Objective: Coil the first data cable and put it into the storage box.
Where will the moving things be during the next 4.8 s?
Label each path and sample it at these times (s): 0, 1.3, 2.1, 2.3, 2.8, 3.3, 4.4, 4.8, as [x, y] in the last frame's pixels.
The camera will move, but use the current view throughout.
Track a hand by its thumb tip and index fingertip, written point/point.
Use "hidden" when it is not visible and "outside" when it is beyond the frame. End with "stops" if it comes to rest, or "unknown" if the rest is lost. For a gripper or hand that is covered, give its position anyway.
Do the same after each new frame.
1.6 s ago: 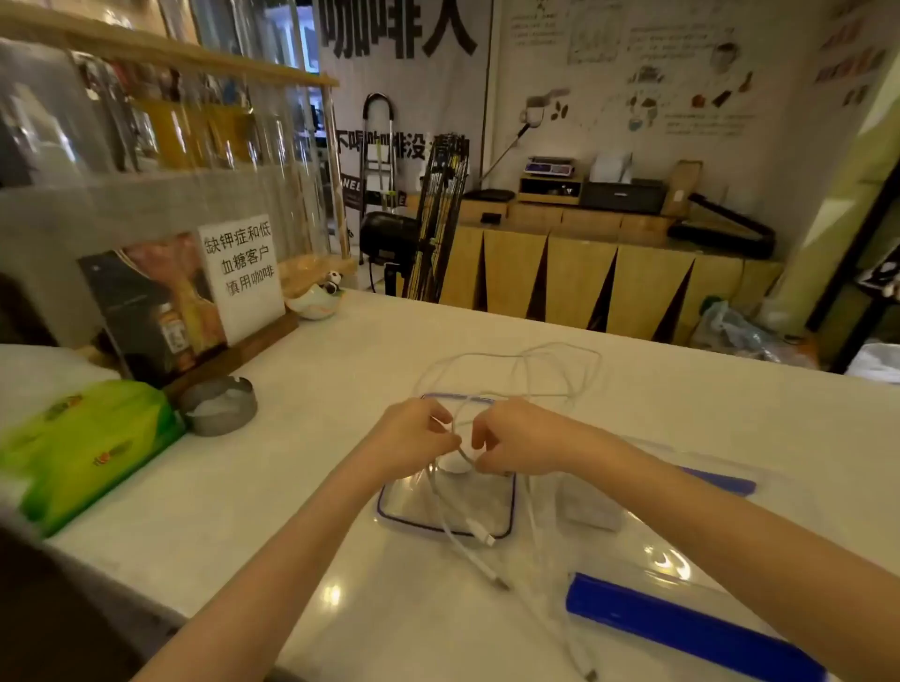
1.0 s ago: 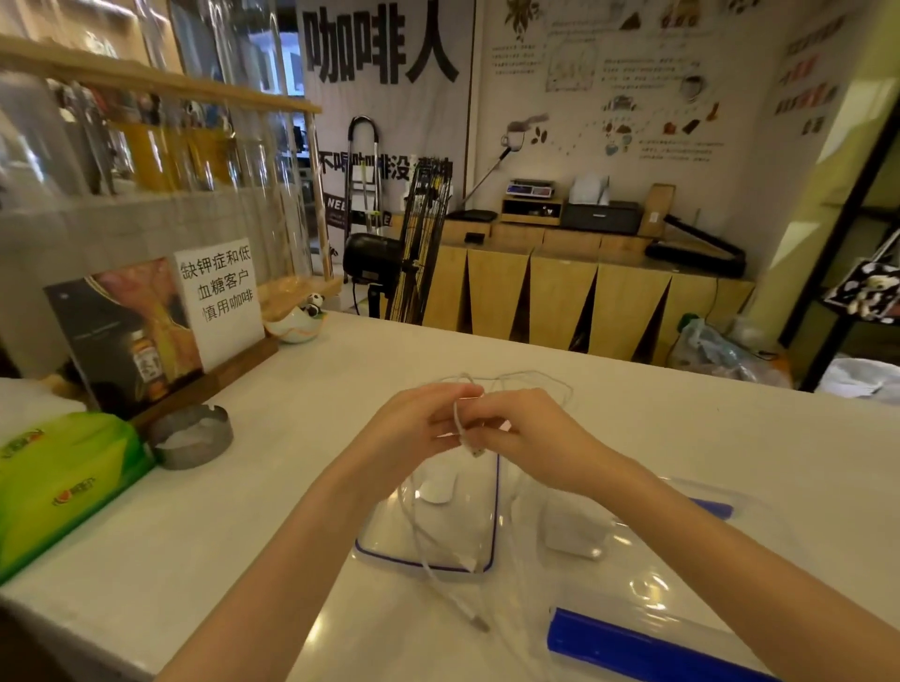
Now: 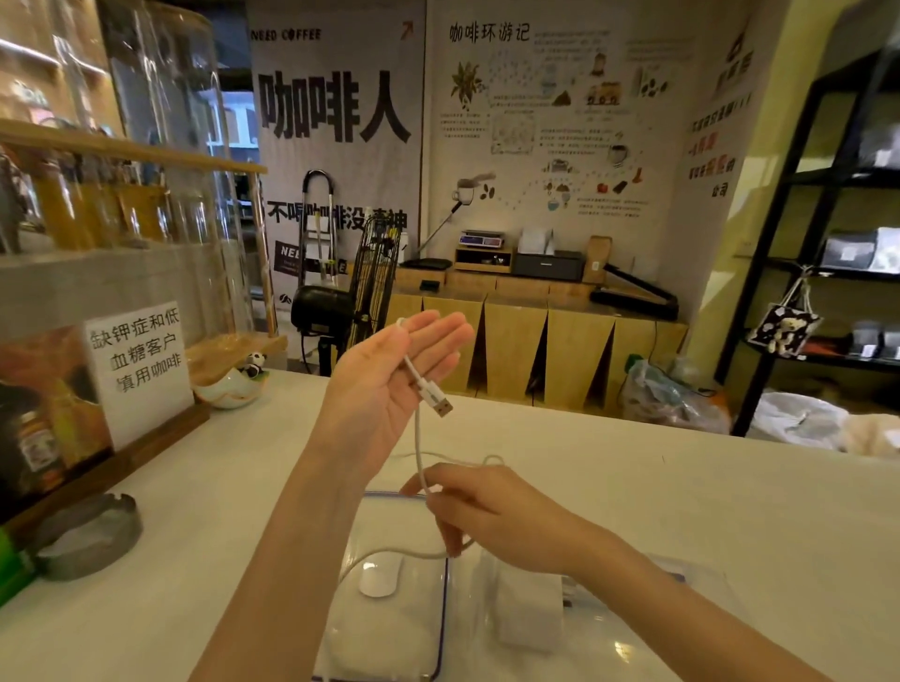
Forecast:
white USB data cable: [419, 436] [438, 436] [444, 425] [448, 418] [453, 385] [408, 342] [452, 378] [442, 383]
left hand: [403, 326]/[443, 312] [413, 316]/[454, 309] [469, 375]/[467, 448] [445, 370]/[436, 432] [425, 337]/[417, 387] [352, 285]/[363, 309] [392, 312]/[416, 333] [367, 329]/[392, 333]
right hand: [426, 490]/[396, 491] [420, 461]/[396, 450] [461, 425]/[438, 419] [486, 383]/[462, 371] [486, 377]/[474, 364] [505, 425]/[497, 420] [473, 418]/[462, 418] [442, 476]/[384, 468]

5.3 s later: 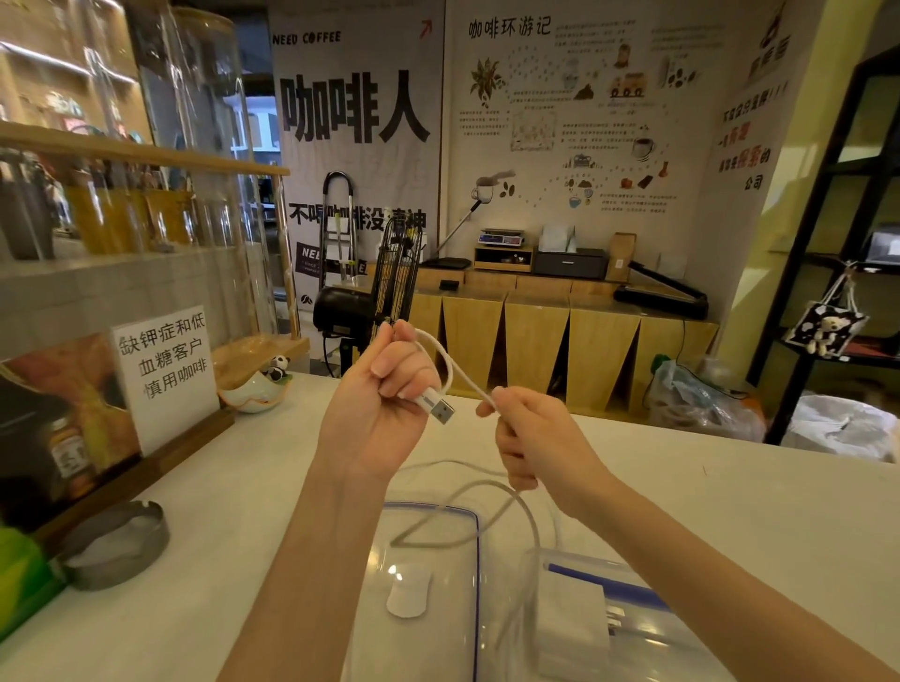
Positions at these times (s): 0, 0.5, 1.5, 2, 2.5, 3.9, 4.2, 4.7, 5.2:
white USB data cable: [447, 373] [441, 421] [495, 405] [475, 384] [444, 410] [458, 399] [466, 399] [466, 380] [436, 408]
left hand: [392, 321]/[409, 324] [428, 336]/[461, 337] [499, 357]/[536, 391] [432, 313]/[471, 310] [402, 321]/[445, 319] [467, 365]/[468, 421] [450, 349]/[449, 393] [426, 331]/[454, 354] [393, 330]/[430, 322]
right hand: [494, 390]/[472, 415] [437, 458]/[416, 456] [513, 351]/[492, 348] [470, 381]/[442, 398] [443, 418]/[440, 503] [516, 380]/[529, 420] [528, 366]/[502, 404] [515, 362]/[496, 366] [443, 475]/[422, 490]

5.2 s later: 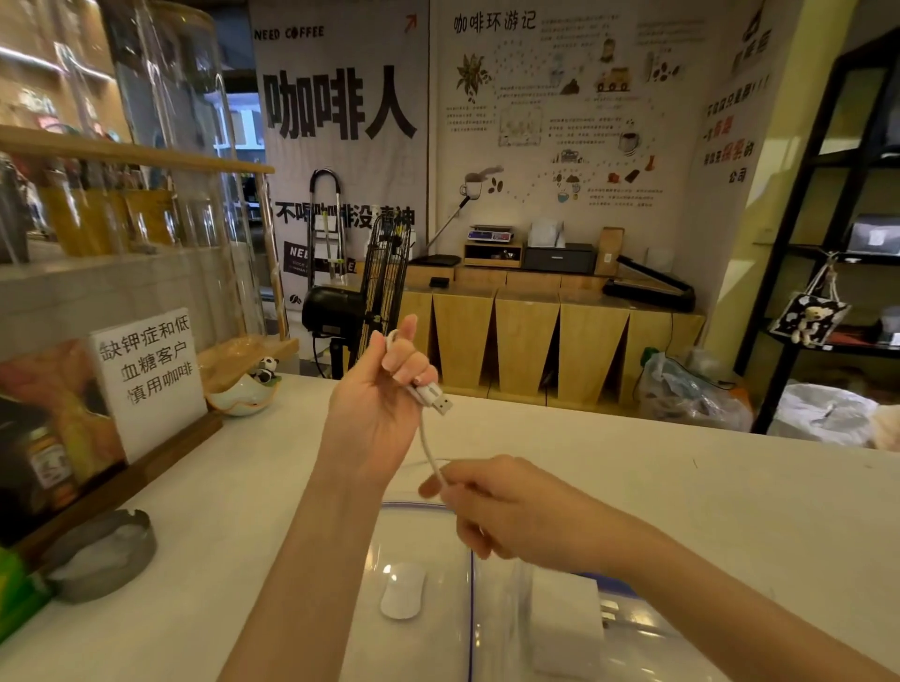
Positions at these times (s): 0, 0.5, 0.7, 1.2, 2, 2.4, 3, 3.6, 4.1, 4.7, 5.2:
white USB data cable: [426, 408] [498, 435] [519, 439] [584, 468] [599, 451] [616, 469] [604, 484] [587, 436] [584, 430] [603, 473] [702, 597]
left hand: [381, 330]/[418, 321] [522, 374]/[524, 457] [539, 365]/[559, 474] [605, 412]/[621, 432] [575, 420]/[580, 471] [578, 434]/[582, 475] [572, 453]/[568, 492] [563, 416]/[563, 462] [549, 411]/[552, 454] [561, 441]/[557, 486] [659, 558]/[645, 588]
right hand: [434, 475]/[413, 491] [508, 428]/[489, 413] [522, 435]/[500, 400] [604, 401]/[561, 415] [603, 382]/[595, 448] [644, 399]/[629, 424] [582, 440]/[571, 434] [582, 408]/[610, 377] [594, 400]/[557, 381] [634, 443]/[611, 484] [714, 579]/[706, 606]

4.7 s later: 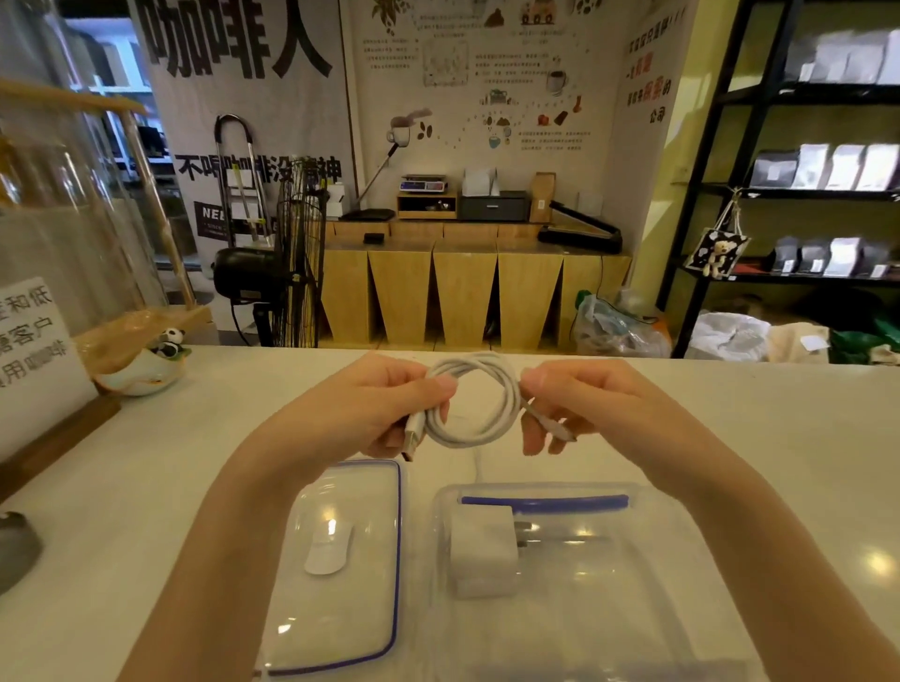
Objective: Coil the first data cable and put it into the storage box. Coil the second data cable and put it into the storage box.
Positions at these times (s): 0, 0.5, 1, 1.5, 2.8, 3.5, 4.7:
white USB data cable: [472, 402] [583, 504] [620, 558] [608, 573] stops
white USB data cable: [477, 464] [477, 464] [477, 464] [477, 464] [477, 464] outside [372, 335]
left hand: [460, 379]/[454, 424] [564, 479]/[553, 508] [584, 524]/[581, 548] [584, 530]/[579, 551] [472, 481]/[484, 465] outside [407, 344]/[460, 357]
right hand: [523, 372]/[504, 415] [610, 491]/[604, 515] [648, 538]/[640, 547] [637, 550]/[626, 529] [584, 493]/[576, 491] outside/[320, 676] [387, 327]/[357, 314]

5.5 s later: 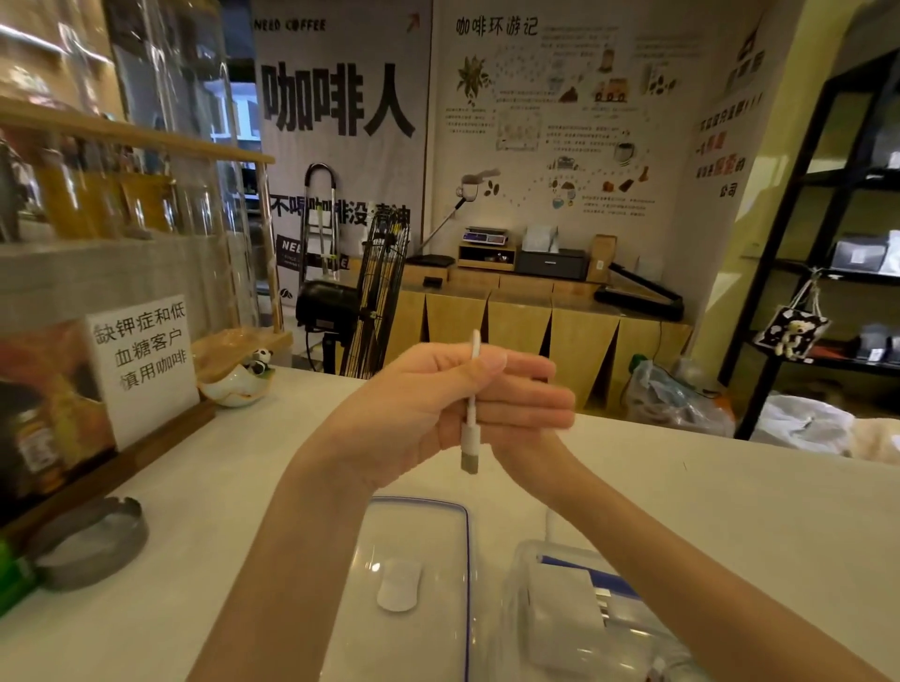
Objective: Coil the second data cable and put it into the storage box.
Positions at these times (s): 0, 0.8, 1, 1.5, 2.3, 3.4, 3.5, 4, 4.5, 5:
white USB data cable: [472, 401] [467, 433] [474, 421] [474, 403] [441, 395] [424, 386] [435, 381] [458, 441] [426, 400] [440, 366]
left hand: [509, 355]/[563, 373] [499, 404]/[510, 460] [498, 368]/[542, 448] [486, 322]/[538, 334] [448, 341]/[456, 413] [415, 301]/[448, 304] [451, 322]/[478, 327] [493, 372]/[477, 487] [464, 376]/[424, 432] unknown
right hand: [467, 392]/[438, 405] [480, 422]/[466, 414] [490, 381]/[473, 364] [462, 389]/[441, 425] [440, 400]/[432, 390] [419, 436]/[391, 412] [425, 452]/[401, 422] [475, 439]/[458, 430] [449, 394]/[436, 389] [456, 397]/[420, 400]

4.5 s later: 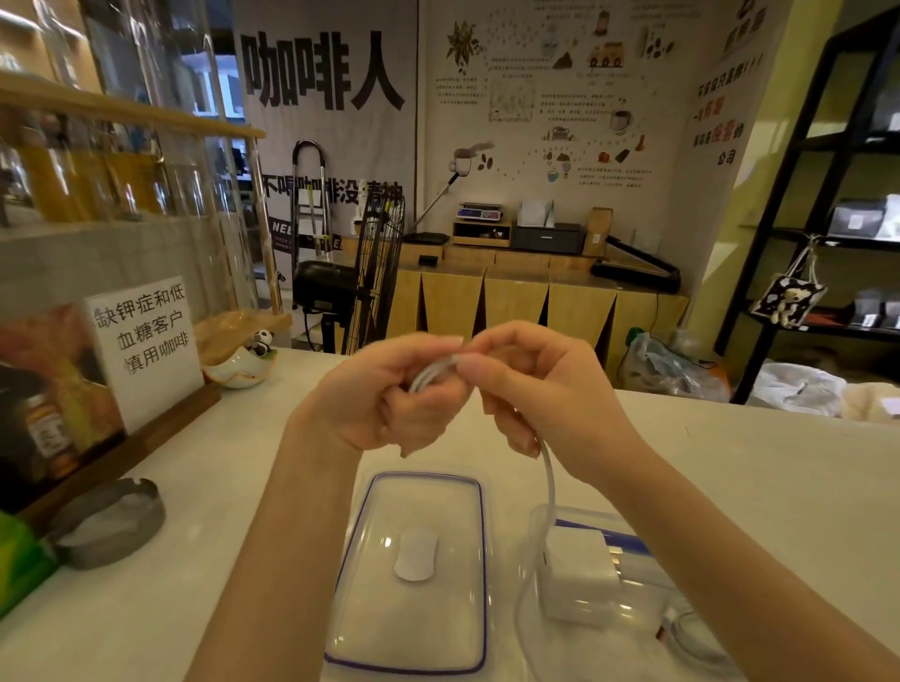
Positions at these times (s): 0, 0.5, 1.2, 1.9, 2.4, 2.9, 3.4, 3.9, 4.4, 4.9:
white USB data cable: [436, 373] [447, 342] [443, 361] [414, 394] [459, 329] [463, 361] [548, 440] [568, 421] [601, 397] [624, 389]
right hand: [468, 361]/[452, 357] [472, 365]/[436, 369] [440, 451]/[406, 453] [448, 386]/[414, 357] [504, 336]/[472, 320] [484, 444]/[461, 432] [575, 417]/[563, 416] [578, 370]/[561, 405] [637, 341]/[619, 384] [671, 339]/[651, 380]

